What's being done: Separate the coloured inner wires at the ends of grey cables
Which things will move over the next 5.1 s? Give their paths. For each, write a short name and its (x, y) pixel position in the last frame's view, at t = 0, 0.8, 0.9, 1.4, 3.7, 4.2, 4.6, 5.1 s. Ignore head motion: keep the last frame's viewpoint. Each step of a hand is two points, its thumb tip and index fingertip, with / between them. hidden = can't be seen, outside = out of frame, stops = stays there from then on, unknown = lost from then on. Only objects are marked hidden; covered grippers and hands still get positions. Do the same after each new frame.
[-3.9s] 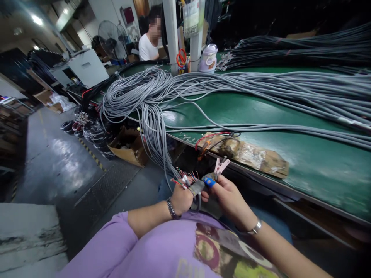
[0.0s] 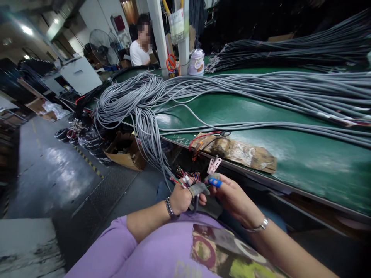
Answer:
bunch of grey cables with coloured wire ends: (189, 182) (195, 175) (195, 176) (189, 179) (193, 176) (191, 177) stops
left hand: (205, 183)/(205, 192) (214, 180)/(211, 188) (214, 180)/(211, 188) (208, 184)/(208, 192) stops
right hand: (211, 178)/(212, 184) (218, 159)/(209, 167) (218, 159)/(210, 167) (218, 160)/(211, 166) (221, 156)/(207, 166) (221, 167)/(210, 171) (219, 156)/(210, 163) (221, 157)/(211, 165)

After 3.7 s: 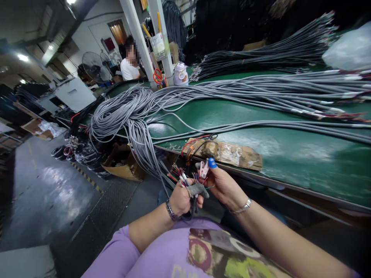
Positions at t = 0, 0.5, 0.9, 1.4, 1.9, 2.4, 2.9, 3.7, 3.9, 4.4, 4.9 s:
bunch of grey cables with coloured wire ends: (187, 182) (185, 183) (186, 183) (185, 184) (182, 190) (187, 186) (190, 188) (178, 187) (180, 189) (153, 178) (157, 178)
left hand: (204, 184)/(204, 192) (202, 184)/(201, 191) (204, 185)/(204, 193) (203, 187)/(203, 195) (194, 186)/(197, 193) (197, 181)/(198, 184) (200, 184)/(200, 187) (195, 189)/(200, 192) (198, 194)/(204, 192) (166, 177)/(172, 172) (168, 173)/(174, 173)
right hand: (210, 159)/(199, 170) (211, 170)/(202, 175) (208, 160)/(202, 167) (211, 160)/(203, 169) (207, 186)/(205, 188) (208, 163)/(202, 174) (208, 162)/(199, 167) (227, 191)/(237, 194) (224, 206)/(221, 201) (208, 210)/(205, 209) (194, 206)/(194, 208)

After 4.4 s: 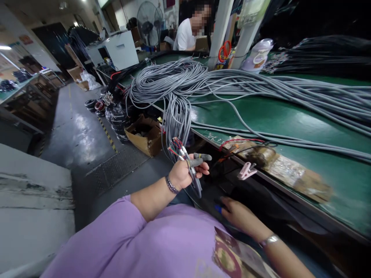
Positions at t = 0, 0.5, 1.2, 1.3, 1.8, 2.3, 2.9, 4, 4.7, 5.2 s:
bunch of grey cables with coloured wire ends: (185, 157) (189, 158) (206, 174) (207, 174) (209, 183) (205, 178) (209, 181) (206, 180) (203, 178) (207, 178)
single grey cable: hidden (204, 187) (222, 189) (225, 188) (220, 194) (218, 192) hidden hidden hidden hidden
left hand: (202, 161)/(207, 159) (204, 158)/(209, 161) (230, 180)/(233, 183) (229, 184)/(232, 187) (232, 192)/(222, 196) (228, 185)/(219, 190) (231, 187)/(220, 194) (226, 185)/(216, 191) (223, 183)/(214, 188) (229, 186)/(218, 192)
right hand: (221, 208)/(217, 205) (212, 198)/(212, 199) (214, 206)/(215, 212) (217, 205)/(215, 213) (239, 191)/(233, 192) (236, 187)/(234, 195) (233, 186)/(229, 188) (231, 184)/(228, 190) (231, 189)/(232, 198) (252, 178)/(239, 184)

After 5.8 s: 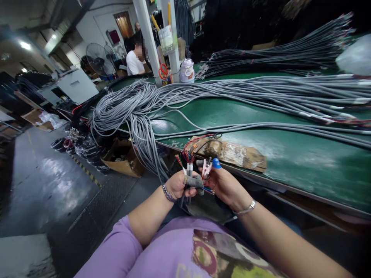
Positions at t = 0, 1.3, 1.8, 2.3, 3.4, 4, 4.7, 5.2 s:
bunch of grey cables with coloured wire ends: (188, 172) (181, 184) (183, 175) (184, 179) (183, 186) (184, 188) (187, 181) (189, 183)
left hand: (201, 182)/(199, 186) (198, 184)/(195, 193) (201, 178)/(196, 186) (203, 181)/(197, 190) (200, 183)/(198, 192) (203, 187)/(199, 197) (203, 176)/(200, 185) (206, 181)/(203, 188)
right hand: (213, 159)/(204, 170) (211, 177)/(210, 182) (213, 161)/(205, 173) (217, 158)/(204, 167) (215, 163)/(203, 173) (205, 181)/(208, 185) (212, 160)/(207, 172) (216, 159)/(203, 170)

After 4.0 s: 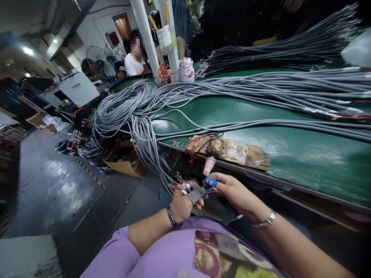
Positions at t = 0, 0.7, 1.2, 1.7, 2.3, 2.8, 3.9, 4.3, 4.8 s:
bunch of grey cables with coloured wire ends: (185, 188) (188, 180) (191, 183) (193, 191) (185, 186) (188, 189) (187, 179) stops
left hand: (205, 187)/(201, 196) (205, 175)/(202, 184) (208, 180)/(205, 188) (215, 192)/(207, 198) (199, 182)/(197, 189) (205, 186)/(203, 195) (206, 177)/(202, 186) stops
right hand: (207, 180)/(210, 185) (214, 159)/(209, 171) (217, 158)/(205, 169) (208, 186)/(210, 192) (204, 186)/(209, 191) (202, 184)/(202, 188) (215, 159)/(205, 169) (215, 156)/(202, 164) (214, 155)/(204, 164)

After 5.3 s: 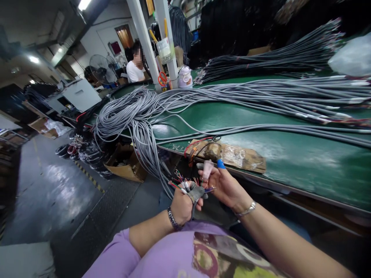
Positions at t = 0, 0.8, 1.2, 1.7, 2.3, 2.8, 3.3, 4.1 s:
bunch of grey cables with coloured wire ends: (186, 188) (188, 181) (186, 189) (186, 183) (188, 194) (187, 190) (188, 194) (187, 195)
left hand: (203, 186)/(200, 194) (206, 180)/(200, 188) (203, 186)/(198, 193) (202, 178)/(199, 187) (205, 193)/(201, 199) (204, 190)/(206, 204) (206, 195)/(205, 203) (207, 196)/(203, 206)
right hand: (216, 160)/(204, 168) (213, 158)/(203, 169) (214, 161)/(203, 168) (211, 162)/(202, 167) (205, 184)/(207, 189) (209, 182)/(207, 186) (198, 189)/(203, 193) (198, 189)/(199, 193)

